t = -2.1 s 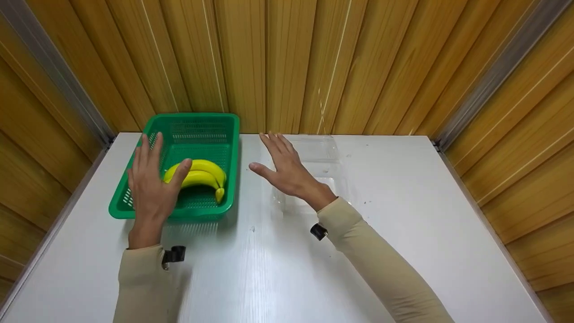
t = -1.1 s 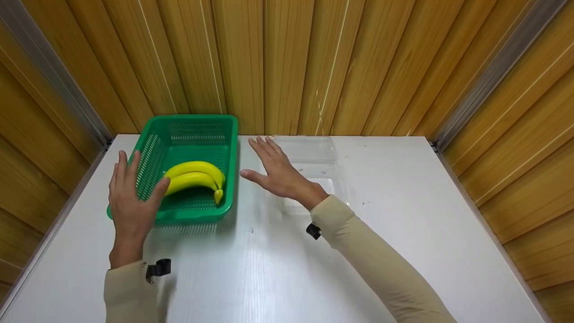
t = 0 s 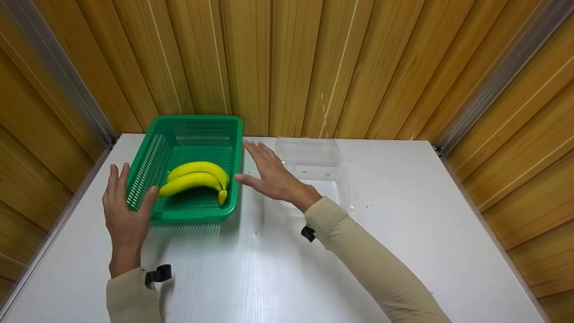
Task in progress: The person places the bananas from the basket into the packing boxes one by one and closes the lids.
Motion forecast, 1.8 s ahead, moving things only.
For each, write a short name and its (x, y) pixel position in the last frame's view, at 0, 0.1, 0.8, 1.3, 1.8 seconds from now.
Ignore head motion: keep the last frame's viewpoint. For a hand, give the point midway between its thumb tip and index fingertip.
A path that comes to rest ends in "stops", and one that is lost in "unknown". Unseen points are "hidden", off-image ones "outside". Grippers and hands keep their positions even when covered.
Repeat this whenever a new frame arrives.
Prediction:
left hand: (145, 178) (142, 179) (140, 187) (142, 193) (143, 196)
right hand: (245, 162) (242, 162) (238, 162) (235, 163) (230, 162)

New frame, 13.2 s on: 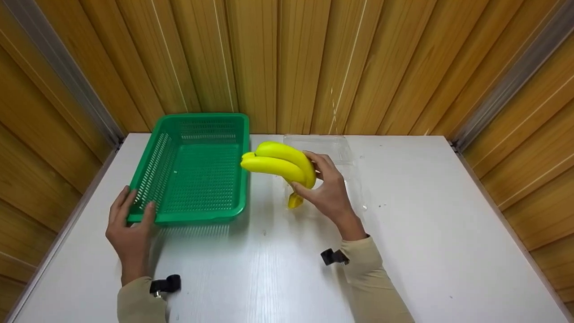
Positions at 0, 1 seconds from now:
yellow banana bunch: (283, 161) (297, 159)
right hand: (302, 171) (317, 167)

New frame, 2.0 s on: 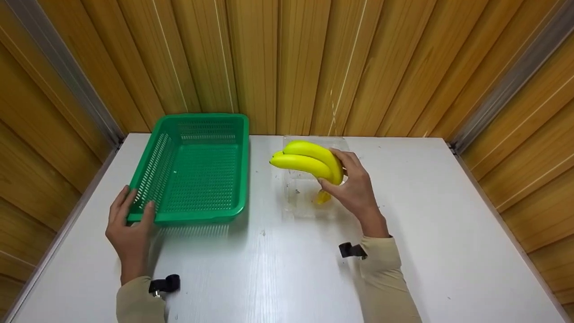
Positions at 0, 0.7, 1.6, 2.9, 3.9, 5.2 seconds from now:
yellow banana bunch: (311, 160) (321, 162) (328, 165) (325, 174) (323, 179) (322, 180)
right hand: (329, 167) (337, 168) (345, 170) (342, 178) (338, 182) (337, 182)

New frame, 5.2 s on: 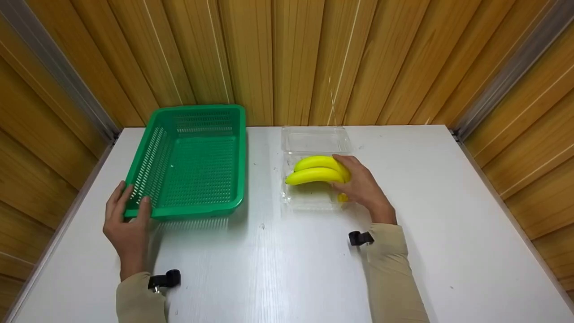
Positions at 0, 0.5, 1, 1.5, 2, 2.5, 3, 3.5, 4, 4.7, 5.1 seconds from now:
left hand: (143, 194) (143, 194) (143, 195) (143, 194) (144, 194) (144, 195) (144, 194) (143, 194) (139, 191) (143, 181) (161, 175)
right hand: (336, 172) (340, 168) (349, 162) (355, 161) (360, 162) (361, 164) stops

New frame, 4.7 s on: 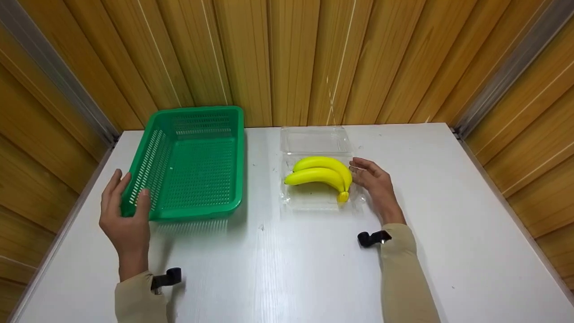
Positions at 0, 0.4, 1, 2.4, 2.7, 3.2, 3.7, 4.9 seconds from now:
left hand: (141, 184) (158, 178) (192, 173) (240, 166) (253, 165) (268, 161) (283, 163) (284, 169)

